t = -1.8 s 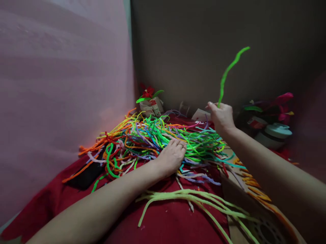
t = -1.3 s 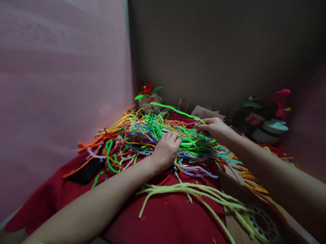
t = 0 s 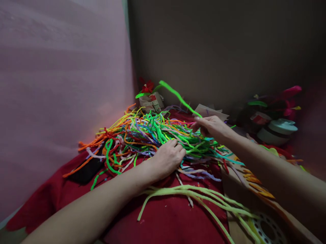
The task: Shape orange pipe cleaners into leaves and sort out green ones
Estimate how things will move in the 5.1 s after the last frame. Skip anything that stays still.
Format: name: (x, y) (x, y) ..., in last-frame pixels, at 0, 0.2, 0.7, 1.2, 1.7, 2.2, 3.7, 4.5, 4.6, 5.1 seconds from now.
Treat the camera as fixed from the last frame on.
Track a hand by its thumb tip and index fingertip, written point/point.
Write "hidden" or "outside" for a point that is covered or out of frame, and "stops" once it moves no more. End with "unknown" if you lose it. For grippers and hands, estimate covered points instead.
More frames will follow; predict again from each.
lime green pipe cleaner: (182, 100) (174, 125) (157, 125) (158, 93) (199, 103) (203, 123) hidden hidden hidden hidden
green pipe cleaner: hidden hidden hidden (164, 104) (186, 116) (199, 126) (133, 114) (152, 122) (156, 125) (166, 140)
left hand: (181, 156)/(180, 156) (182, 156)/(180, 156) (183, 158)/(185, 155) (185, 159)/(184, 157) (198, 137)/(195, 136) (217, 149)/(217, 146) (133, 107)/(136, 108) (159, 122)/(159, 124) (163, 126)/(164, 127) (171, 135)/(171, 134)
right hand: (195, 120)/(193, 130) (186, 137)/(187, 139) (167, 139)/(170, 141) (175, 111)/(178, 114) (214, 146)/(217, 150) (218, 175)/(220, 178) (200, 156)/(199, 159) (183, 134)/(179, 136) (181, 134)/(178, 135) (189, 113)/(186, 115)

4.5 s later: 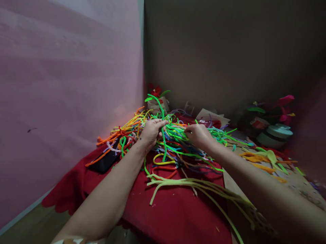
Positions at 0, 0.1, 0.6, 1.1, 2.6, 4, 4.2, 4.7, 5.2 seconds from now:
green pipe cleaner: (163, 122) (166, 125) (174, 139) (184, 140) (195, 160) (206, 161) (206, 162) (209, 158) (208, 159)
green pipe cleaner: hidden hidden (188, 101) (201, 127) (205, 153) (211, 157) stops
left hand: (169, 122)/(169, 124) (172, 125)/(172, 126) (178, 134)/(177, 133) (191, 136)/(189, 138) (207, 155)/(200, 159) (210, 158)/(204, 162) (210, 160)/(210, 164) (210, 162)/(206, 159) (211, 162)/(205, 162)
right hand: (189, 134)/(185, 135) (187, 134)/(184, 135) (194, 115)/(192, 117) (209, 144)/(209, 144) (206, 158)/(208, 159) (212, 167)/(204, 147) (207, 169)/(200, 160) (211, 160)/(206, 167) (213, 161)/(217, 173)

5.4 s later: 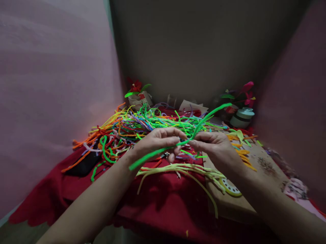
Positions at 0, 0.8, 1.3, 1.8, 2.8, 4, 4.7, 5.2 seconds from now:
green pipe cleaner: (183, 142) (177, 129) (160, 123) (152, 125) (179, 140) (184, 143) (186, 143) (184, 148)
green pipe cleaner: (187, 141) (178, 129) (162, 125) (154, 127) (181, 142) (185, 143) (187, 144) (185, 149)
left hand: (180, 141)/(184, 140) (186, 138)/(184, 145) (161, 117)/(161, 120) (147, 114)/(149, 115) (182, 134)/(176, 135) (186, 138)/(185, 139) (182, 140)/(181, 141) (184, 149)/(186, 150)
right hand: (189, 142)/(196, 151) (183, 148)/(179, 157) (180, 150)/(175, 158) (176, 158)/(186, 172) (181, 146)/(182, 153) (185, 146)/(188, 151) (187, 147)/(189, 152) (188, 152)/(194, 154)

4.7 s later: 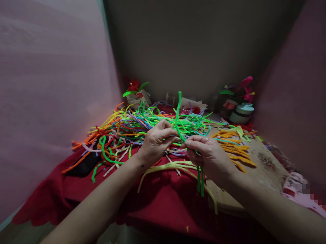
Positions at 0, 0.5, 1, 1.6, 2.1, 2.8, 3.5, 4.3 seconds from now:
green pipe cleaner: (183, 141) (182, 146) (181, 148) (180, 151) (179, 152) (182, 152) (186, 149) (175, 149)
green pipe cleaner: (184, 142) (183, 147) (182, 149) (182, 151) (181, 154) (184, 152) (187, 150) (177, 152)
left hand: (180, 138)/(179, 139) (181, 147)/(183, 148) (183, 151)/(185, 153) (179, 154)/(185, 157) (182, 156)/(179, 164) (179, 159)/(183, 151) (188, 154)/(181, 158) (169, 146)/(161, 151)
right hand: (185, 145)/(187, 149) (186, 150)/(192, 151) (186, 152)/(191, 154) (184, 155)/(191, 157) (185, 158)/(182, 163) (187, 152)/(187, 156) (193, 154)/(190, 158) (180, 159)/(185, 172)

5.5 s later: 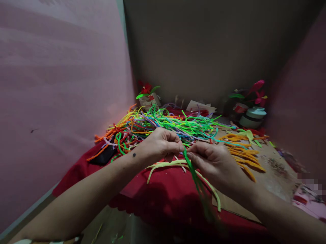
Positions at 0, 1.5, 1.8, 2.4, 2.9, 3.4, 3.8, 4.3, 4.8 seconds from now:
green pipe cleaner: (191, 168) (202, 169) (199, 167) (196, 166) (189, 167) (187, 158) (181, 145) stops
green pipe cleaner: (194, 170) (205, 170) (205, 168) (200, 168) (193, 167) (190, 158) (183, 145) stops
left hand: (184, 149)/(180, 153) (191, 149)/(187, 147) (190, 145)/(188, 147) (186, 137)/(182, 141) (186, 136)/(182, 145) (188, 141)/(183, 149) (183, 133)/(176, 141) (186, 141)/(180, 151) (180, 135)/(173, 141)
right hand: (189, 153)/(190, 162) (187, 149)/(188, 157) (188, 148)/(187, 155) (184, 152)/(186, 161) (182, 155)/(181, 160) (182, 153)/(182, 157) (180, 151)/(181, 157) (180, 151)/(180, 157) (182, 154)/(182, 161)

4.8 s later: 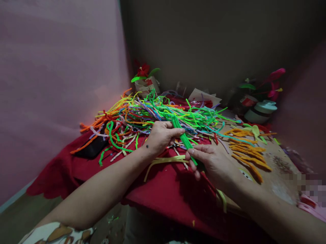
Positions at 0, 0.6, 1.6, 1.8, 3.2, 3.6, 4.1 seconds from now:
green pipe cleaner: (185, 141) (185, 141) (195, 151) (191, 144) (190, 144) (194, 142) hidden
green pipe cleaner: (187, 141) (188, 140) (197, 153) (195, 145) (191, 145) (195, 142) hidden
left hand: (186, 128)/(177, 135) (183, 131)/(185, 124) (189, 150)/(187, 155) (186, 145)/(185, 148) (190, 144)/(187, 147) (191, 148)/(185, 153) (190, 151)/(189, 154)
right hand: (187, 151)/(187, 160) (189, 152)/(190, 159) (191, 147)/(193, 156) (202, 133)/(199, 138) (192, 146)/(193, 148) (199, 144)/(196, 150) (193, 154)/(197, 165)

